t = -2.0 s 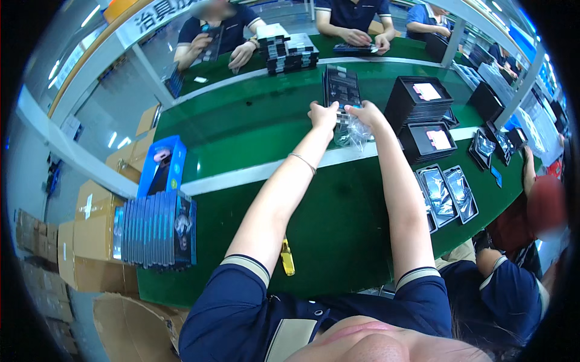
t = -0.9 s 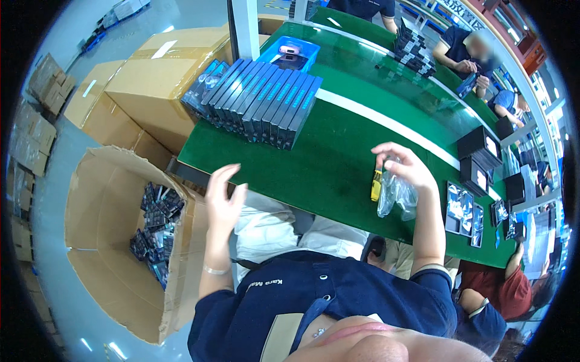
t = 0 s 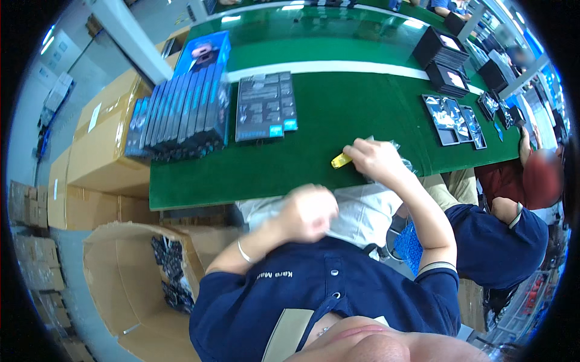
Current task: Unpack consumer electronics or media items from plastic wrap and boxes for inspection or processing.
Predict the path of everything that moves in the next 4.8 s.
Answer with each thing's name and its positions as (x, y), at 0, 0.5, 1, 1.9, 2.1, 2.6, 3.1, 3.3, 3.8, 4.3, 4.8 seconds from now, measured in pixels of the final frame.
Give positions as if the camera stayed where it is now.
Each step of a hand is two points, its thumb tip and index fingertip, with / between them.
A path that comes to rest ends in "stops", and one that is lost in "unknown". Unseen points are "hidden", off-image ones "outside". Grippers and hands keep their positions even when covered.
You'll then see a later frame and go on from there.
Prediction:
yellow utility knife: (344, 158) (359, 139) (371, 139) (385, 143) (386, 144) (405, 154) (383, 171) (381, 172) (380, 169) (380, 168) (372, 163)
crumpled clear plastic wrap: (397, 163) (392, 166) (377, 168) (377, 168) (379, 171) (386, 182) (369, 185) (368, 185) (366, 183) (364, 184) (361, 185)
black and blue product box: (259, 108) (259, 108) (259, 108) (300, 145) (304, 147) (337, 151) (307, 166) stops
left hand: (327, 213)/(331, 213) (355, 196)/(354, 187) (346, 250)/(346, 245) (280, 202)/(312, 161) (272, 183)/(320, 152) (330, 194)/(327, 108) (312, 195)/(323, 140) (311, 193)/(324, 140) (315, 194)/(325, 142) stops
right hand: (359, 161)/(348, 151) (349, 148)/(355, 144) (365, 139)/(367, 128) (382, 144)/(381, 136) (385, 144)/(384, 136) (412, 151)/(408, 140) (377, 181)/(384, 165) (373, 185)/(380, 168) (372, 179)/(380, 164) (371, 178)/(379, 163) (367, 165)/(373, 156)

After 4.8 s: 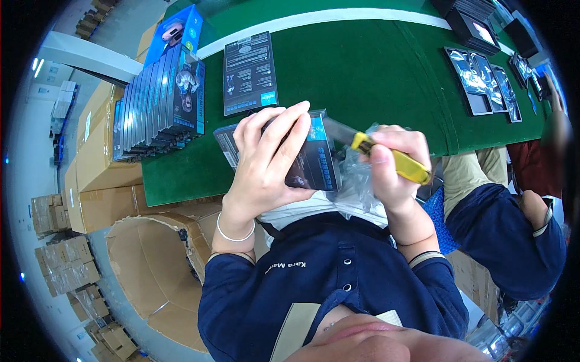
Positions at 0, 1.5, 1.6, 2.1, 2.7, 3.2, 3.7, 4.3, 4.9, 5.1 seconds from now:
yellow utility knife: (373, 148) (323, 99) stops
crumpled clear plastic wrap: (357, 179) (362, 190) (355, 195) (358, 217) (340, 250) (368, 210) (364, 218) (336, 207) (311, 199) (323, 215)
black and blue product box: (283, 151) (277, 149) (278, 151) (287, 170) (298, 189) (313, 199) (306, 214) (282, 205) (242, 138) (248, 155)
left hand: (309, 178)/(309, 117) (300, 178)/(280, 107) (305, 181)/(298, 117) (315, 198)/(309, 140) (327, 235)/(275, 141) (329, 221)/(311, 163) (325, 233)/(311, 174) (286, 192)/(251, 178) (213, 171)/(269, 95) (215, 187)/(257, 101)
right hand: (367, 150)/(375, 138) (332, 185)/(357, 157) (315, 192)/(349, 160) (327, 187)/(342, 185) (328, 191)/(342, 206) (333, 163)/(338, 154) (324, 182)/(333, 186) (347, 153)/(351, 166) (283, 166)/(283, 166) (309, 195)/(306, 197)

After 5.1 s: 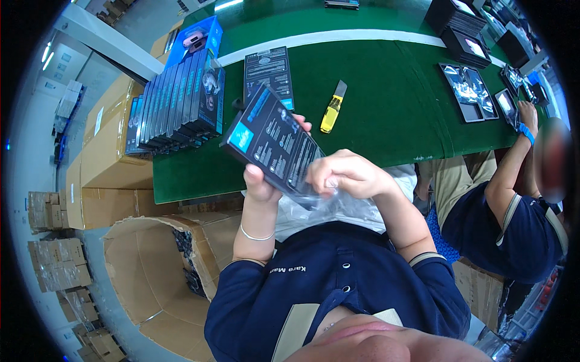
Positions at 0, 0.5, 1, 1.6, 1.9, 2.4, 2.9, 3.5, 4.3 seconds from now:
crumpled clear plastic wrap: (335, 206) (367, 179) (375, 110) (371, 123) (355, 175) (361, 178) (361, 187) (350, 203) (357, 191)
black and blue product box: (274, 145) (298, 152) (316, 161) (308, 174) (296, 161) (295, 170) (298, 168) (300, 162) (299, 168)
left hand: (242, 170)/(278, 104) (316, 173)/(279, 110) (324, 218)/(317, 135) (332, 209)/(336, 126) (331, 194)/(304, 113) (330, 196)/(343, 168) (331, 194)/(344, 164) (329, 190)/(333, 157) (334, 202)/(326, 153)
right hand: (323, 187)/(320, 191) (360, 169)/(351, 143) (351, 176)/(336, 160) (344, 178)/(330, 170) (345, 178)/(348, 168) (335, 180)/(329, 150) (338, 170)/(334, 152) (337, 158)/(317, 138) (335, 171)/(318, 151)

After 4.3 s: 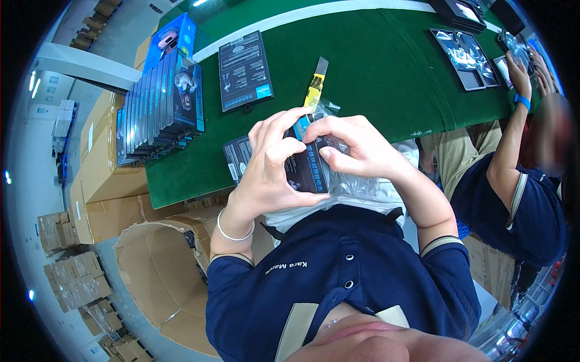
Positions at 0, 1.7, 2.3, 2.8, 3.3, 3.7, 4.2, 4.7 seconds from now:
crumpled clear plastic wrap: (349, 176) (357, 100) (360, 112) (393, 117) (439, 138) (434, 129) (393, 222) (357, 179)
black and blue product box: (283, 158) (290, 149) (296, 157) (265, 145) (256, 140) (254, 156) (228, 186) hidden
black tray with foil pouch: hidden hidden hidden (343, 147) (410, 84) (430, 57) stops
left hand: (326, 189)/(307, 141) (322, 184)/(324, 142) (319, 202)/(333, 143) (296, 182)/(313, 131) (277, 175)/(281, 122) (279, 191)/(280, 140) (258, 214)/(241, 175) (165, 251)/(144, 256)
right hand: (323, 156)/(302, 137) (342, 176)/(348, 162) (348, 173)/(323, 165) (393, 162)/(385, 154) (435, 126)/(436, 118) (439, 89)/(445, 79) (387, 220)/(370, 203) (345, 142)/(338, 134)

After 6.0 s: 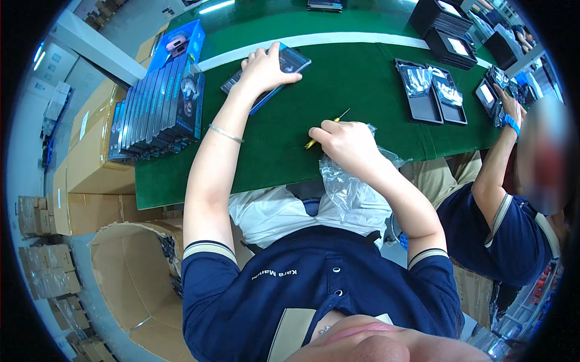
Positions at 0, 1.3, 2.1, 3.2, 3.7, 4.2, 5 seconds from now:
yellow utility knife: (326, 129) (363, 147) (372, 138) (362, 158) (444, 122) (351, 76) (351, 76)
crumpled clear plastic wrap: (352, 181) (336, 183) (345, 183) (335, 192) (397, 148) (355, 188) (296, 184)
black and blue product box: (267, 78) (282, 140) (284, 136) (278, 122) (276, 119) (262, 131) (262, 131)
left hand: (296, 83)/(275, 44) (296, 174)/(300, 114) (297, 168)/(310, 114) (291, 150)/(301, 96) (293, 142)/(305, 94) (271, 169)/(277, 143) (278, 275)/(271, 271)
right hand: (324, 141)/(320, 134) (357, 164)/(372, 139) (373, 139)/(376, 128) (359, 160)/(361, 150) (428, 132)/(440, 117) (362, 200)/(349, 188) (304, 183)/(300, 182)

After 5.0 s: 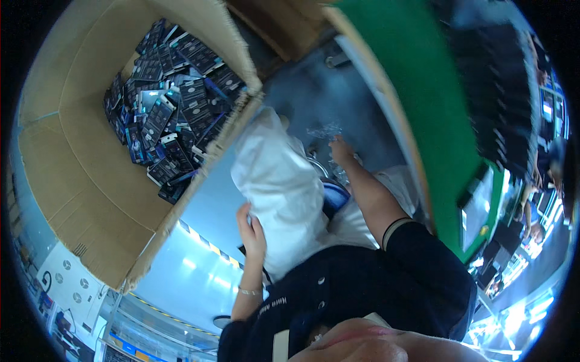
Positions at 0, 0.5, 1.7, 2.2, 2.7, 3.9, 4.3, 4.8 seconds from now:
crumpled clear plastic wrap: (328, 143) hidden hidden (337, 172) (359, 239) (452, 304) (457, 271) (449, 288)
black and blue product box: (469, 204) (469, 204) (469, 204) (469, 204) (469, 204) (480, 265) (483, 257) (499, 212)
left hand: (253, 218)/(249, 206) (265, 260)/(259, 248) (303, 146)/(299, 133) (314, 134)/(312, 135) (386, 255)/(405, 243) (447, 275)/(514, 260) (453, 264)/(519, 257) (529, 271)/(553, 188)
right hand: (335, 152)/(332, 146) (299, 127)/(295, 126) (316, 108)/(319, 108) (353, 154)/(348, 152) (355, 237)/(358, 234) (477, 286)/(465, 280) (483, 251)/(471, 255) (478, 268)/(468, 267)

